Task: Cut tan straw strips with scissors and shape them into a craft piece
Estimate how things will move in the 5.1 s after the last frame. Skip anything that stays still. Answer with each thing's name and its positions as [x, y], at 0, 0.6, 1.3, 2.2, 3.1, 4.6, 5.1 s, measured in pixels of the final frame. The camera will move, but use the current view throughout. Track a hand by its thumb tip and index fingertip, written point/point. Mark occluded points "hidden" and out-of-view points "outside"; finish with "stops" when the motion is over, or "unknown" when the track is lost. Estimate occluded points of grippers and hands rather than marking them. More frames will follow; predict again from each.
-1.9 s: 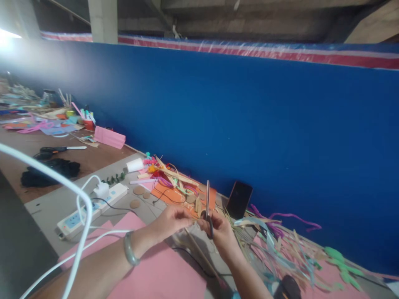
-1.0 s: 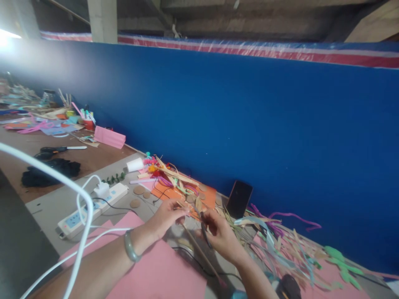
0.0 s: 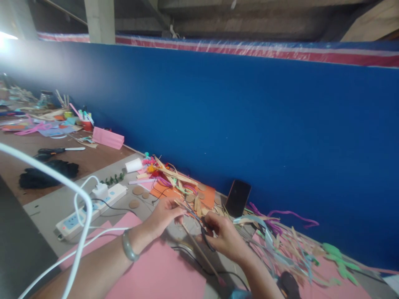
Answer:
black-handled scissors: [199, 221] [200, 221] [205, 217] [200, 219] [200, 222] [201, 221] [213, 216]
short tan straw piece: [180, 204] [180, 204] [180, 206] [189, 209] [186, 210] [187, 210] [190, 214]
left hand: [187, 209]/[185, 215] [188, 210]/[186, 215] [190, 209]/[186, 214] [192, 212]/[192, 223] [190, 211]/[194, 218] [191, 210]/[193, 222] [193, 214]/[192, 224]
right hand: [199, 236]/[211, 232] [200, 236]/[214, 234] [207, 220]/[219, 226] [197, 230]/[209, 227] [207, 231]/[213, 230] [205, 231]/[217, 232] [204, 219]/[216, 223]

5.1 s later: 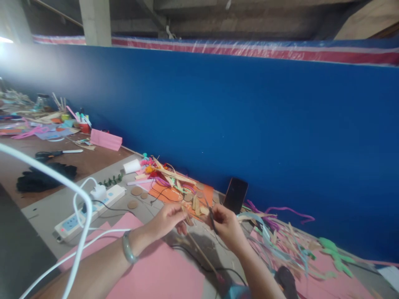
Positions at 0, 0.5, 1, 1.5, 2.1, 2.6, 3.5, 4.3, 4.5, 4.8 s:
black-handled scissors: [210, 213] [206, 218] [207, 210] [196, 218] [196, 217] [196, 218] [197, 219] [211, 209] stops
short tan straw piece: [188, 213] [192, 226] [191, 216] [178, 204] [177, 202] [177, 203] [177, 203] [190, 216] [192, 220] [190, 217]
left hand: [190, 212]/[190, 222] [197, 227]/[188, 240] [191, 219]/[188, 222] [183, 205]/[177, 208] [180, 207]/[174, 208] [180, 208]/[175, 209] [182, 207]/[174, 207] [190, 215]/[186, 216] [193, 222]/[189, 221] [189, 215]/[188, 216]
right hand: [201, 217]/[214, 221] [192, 225]/[200, 220] [192, 220]/[203, 218] [194, 232]/[204, 224] [198, 227]/[205, 225] [202, 226]/[203, 225] [199, 227]/[208, 228] [196, 221]/[205, 217] stops

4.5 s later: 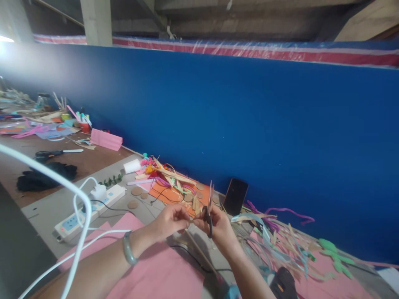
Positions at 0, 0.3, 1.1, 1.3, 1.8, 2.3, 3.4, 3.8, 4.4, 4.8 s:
black-handled scissors: [209, 211] [209, 212] [199, 224] stops
short tan straw piece: [192, 220] [190, 217] [184, 208] stops
left hand: [193, 222]/[189, 221] [190, 215]/[188, 216] stops
right hand: [194, 222]/[204, 217] [195, 220]/[204, 218] [196, 239]/[206, 228] [196, 238]/[208, 230] [196, 238]/[210, 230] stops

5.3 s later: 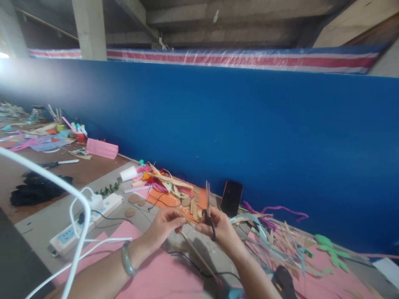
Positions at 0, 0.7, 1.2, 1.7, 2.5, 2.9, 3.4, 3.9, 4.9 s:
black-handled scissors: [209, 213] [202, 222] [197, 224] [193, 226] [193, 226] [195, 225] [204, 214] [204, 216] [207, 215]
short tan straw piece: [190, 221] [193, 234] [183, 213] [182, 213] [181, 213] [183, 214] [181, 213] [178, 206] hidden
left hand: [187, 218]/[183, 226] [192, 237]/[191, 239] [182, 211]/[181, 216] [182, 213]/[182, 217] [182, 215]/[182, 217] [183, 216]/[183, 218] [182, 210]/[180, 217] [179, 205]/[178, 210] [161, 281]/[164, 280]
right hand: [194, 226]/[204, 222] [188, 230]/[198, 224] [192, 238]/[201, 230] [189, 237]/[200, 232] [188, 239]/[198, 234] [190, 238]/[204, 233] [196, 216]/[208, 221] stops

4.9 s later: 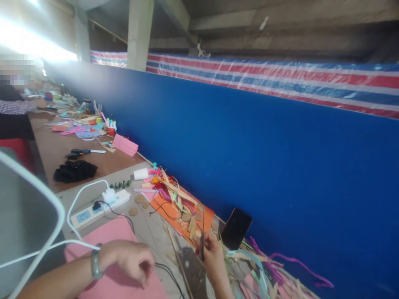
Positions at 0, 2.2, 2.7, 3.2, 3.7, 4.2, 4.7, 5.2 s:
black-handled scissors: [203, 239] hidden hidden [185, 241] [187, 236] [196, 235] [193, 239] [189, 240]
long tan straw strip: [179, 261] [171, 258] [172, 260] [177, 274] stops
short tan straw piece: hidden hidden hidden [171, 236] [174, 238] [173, 245] [171, 249] [175, 244]
left hand: [144, 288]/[147, 287] [163, 233]/[164, 238] [166, 246]/[168, 252] [168, 240]/[168, 244] [170, 246]/[173, 247] [173, 246]/[170, 252] [173, 248]/[170, 259] [171, 251]/[174, 247]

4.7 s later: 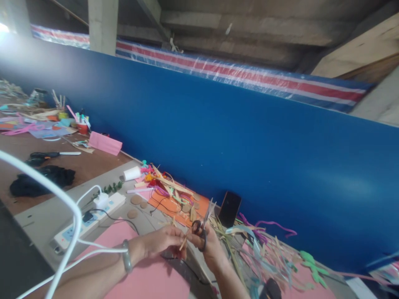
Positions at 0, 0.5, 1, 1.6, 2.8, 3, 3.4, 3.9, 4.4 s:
black-handled scissors: [203, 226] [199, 228] [194, 234] [184, 241] [184, 241] [185, 241] [195, 229] [198, 227] [199, 227]
short tan straw piece: [185, 241] [186, 235] [181, 223] [177, 222] [178, 224] [178, 224] [180, 230] [183, 236] [180, 228]
left hand: [187, 239]/[185, 251] [183, 243]/[184, 238] [181, 222]/[179, 230] [176, 217]/[175, 222] [175, 218]/[175, 224] [176, 217]/[175, 224] [179, 223]/[176, 226] [181, 235]/[180, 237] [184, 233]/[181, 234]
right hand: [189, 235]/[194, 232] [184, 234]/[193, 232] [185, 235]/[189, 235] [175, 247]/[186, 249] [176, 244]/[186, 247] [176, 245]/[185, 248] [183, 233]/[191, 237] [184, 234]/[189, 233] [184, 231]/[192, 233]

